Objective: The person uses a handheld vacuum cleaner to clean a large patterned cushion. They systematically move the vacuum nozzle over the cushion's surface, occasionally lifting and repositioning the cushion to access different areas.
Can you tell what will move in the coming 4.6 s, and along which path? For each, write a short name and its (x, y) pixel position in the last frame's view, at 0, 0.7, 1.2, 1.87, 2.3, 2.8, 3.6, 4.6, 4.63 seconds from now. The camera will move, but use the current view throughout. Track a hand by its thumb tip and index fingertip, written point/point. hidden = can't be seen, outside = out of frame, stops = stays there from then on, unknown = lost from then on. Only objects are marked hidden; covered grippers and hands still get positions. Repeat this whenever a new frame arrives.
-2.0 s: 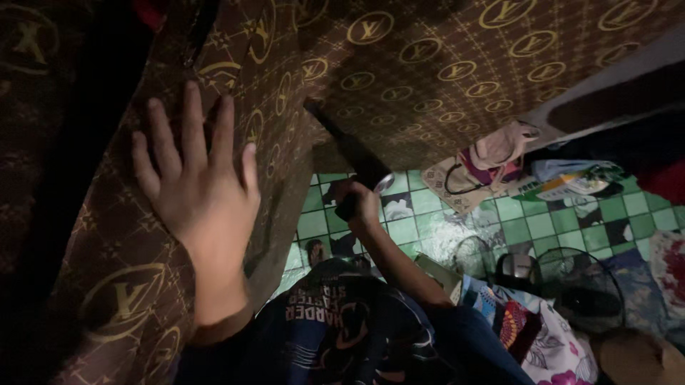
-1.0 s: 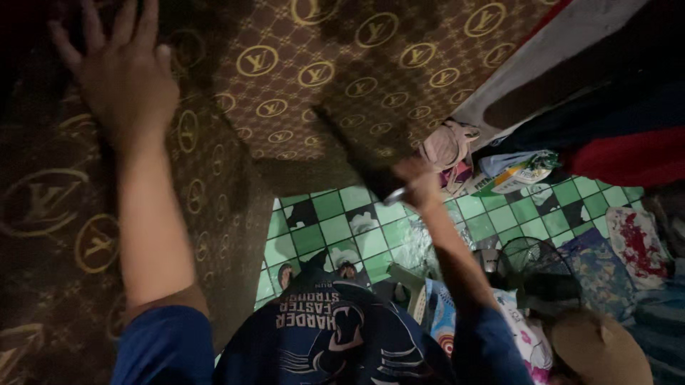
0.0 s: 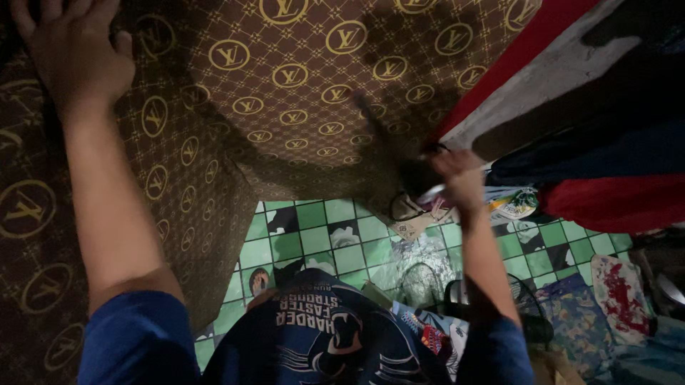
black handheld vacuum cleaner: (413, 169) (395, 205) (425, 212) (407, 217) (437, 196) (452, 173) (447, 191) (392, 219) (391, 219)
left hand: (114, 32)/outside (135, 42)/outside (142, 44)/outside (166, 48)/(158, 1) (166, 23)/outside (160, 14)/outside (170, 52)/(157, 7) (174, 55)/outside (172, 53)/outside
right hand: (441, 169)/(431, 159) (405, 221)/(412, 217) (434, 230)/(443, 232) (388, 229)/(387, 233) (416, 209)/(427, 200) (419, 186)/(426, 179) (426, 194)/(423, 190) (373, 231)/(372, 236) (373, 230)/(372, 236)

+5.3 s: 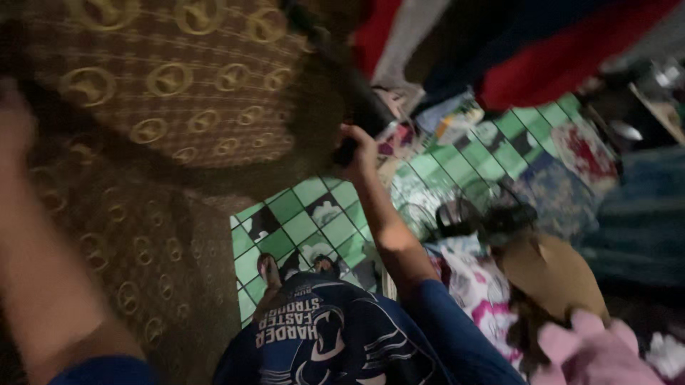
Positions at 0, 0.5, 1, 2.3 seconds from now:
black handheld vacuum cleaner: (362, 102) (411, 157) (359, 125) (533, 81)
brown monogram folding cushion: (150, 160) (150, 160) (150, 160) (221, 145)
right hand: (346, 126)/(345, 134) (394, 177)/(396, 177) (355, 158)/(355, 152) (558, 176)/(530, 171)

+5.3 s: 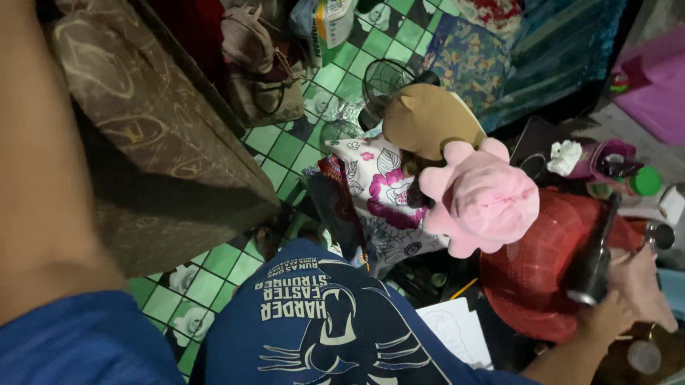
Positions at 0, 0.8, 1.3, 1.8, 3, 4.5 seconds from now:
brown monogram folding cushion: hidden hidden outside (31, 125) (1, 234) (152, 240)
right hand: (594, 288)/(612, 283) (583, 236)/(604, 226) (286, 23)/outside outside (58, 22)/(46, 29) (198, 175)/(197, 141)

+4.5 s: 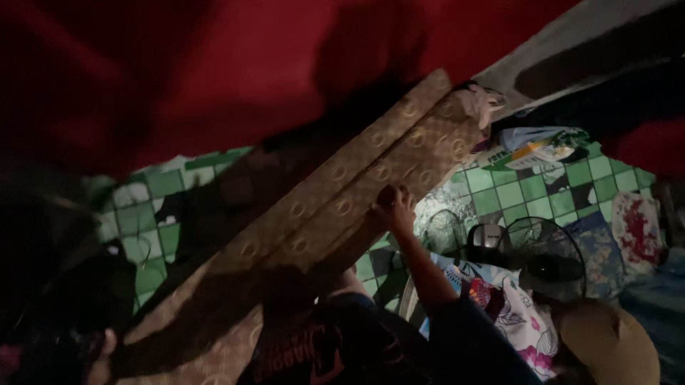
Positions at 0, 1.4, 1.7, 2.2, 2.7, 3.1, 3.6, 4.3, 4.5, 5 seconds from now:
brown monogram folding cushion: (310, 230) (333, 200) (339, 198) (370, 151) (438, 38) (361, 50) (357, 62) (339, 97) (311, 77) (299, 95)
left hand: (121, 306)/(139, 308) (332, 156)/(315, 140) (327, 158)/(310, 141) (336, 128)/(323, 110) (305, 82)/(298, 58) (211, 89)/(211, 80) (198, 89)/(211, 81) (186, 55)/(194, 46) (184, 43)/(189, 33) (211, 46)/outside
right hand: (372, 207)/(394, 184) (422, 136)/(416, 150) (435, 143)/(427, 158) (519, 129)/(498, 153) (366, 172)/(378, 164) (264, 151)/(273, 134) outside (582, 78)/(586, 61) (484, 62)/(517, 70) (446, 116)/(477, 98)

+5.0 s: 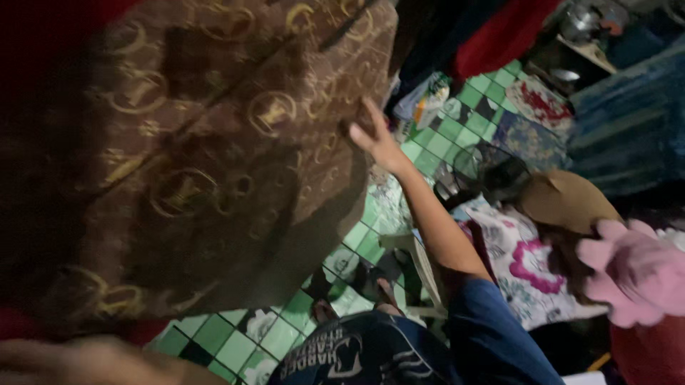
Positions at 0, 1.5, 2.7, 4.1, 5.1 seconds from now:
black handheld vacuum cleaner: hidden outside (241, 286) (315, 149) (390, 87)
left hand: (124, 236)/(83, 212) (655, 292)/outside (165, 303)/(187, 269) outside (83, 161)/(15, 136)
right hand: (353, 132)/(367, 101) outside (259, 332)/(247, 285) (326, 189)/(318, 170) (380, 130)/(386, 111)

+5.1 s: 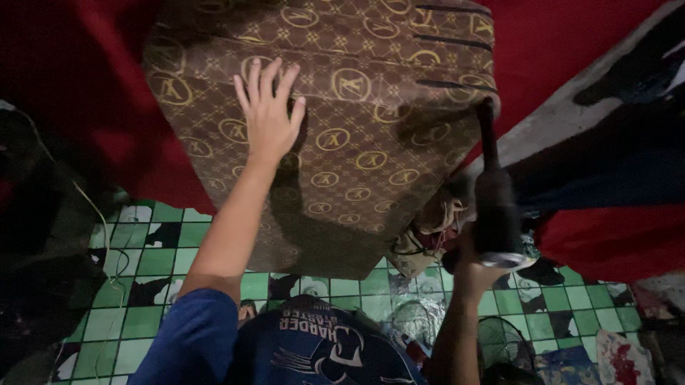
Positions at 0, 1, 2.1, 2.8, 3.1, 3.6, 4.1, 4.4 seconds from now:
black handheld vacuum cleaner: (496, 209) (241, 193) (513, 232) (336, 240) (278, 255) (248, 241) (340, 244) (397, 244)
left hand: (302, 100)/(294, 67) (175, 118)/(164, 96) (249, 98)/(244, 77) (211, 79)/(241, 83) (169, 98)/(180, 93) (129, 145)/(122, 111) (253, 157)/(255, 124) (255, 162)/(260, 124)
right hand: (465, 228)/(480, 220) (223, 224)/(237, 205) (487, 248)/(484, 248) (320, 274)/(335, 248) (267, 296)/(293, 257) (245, 284)/(258, 251) (327, 270)/(336, 254) (386, 267)/(391, 255)

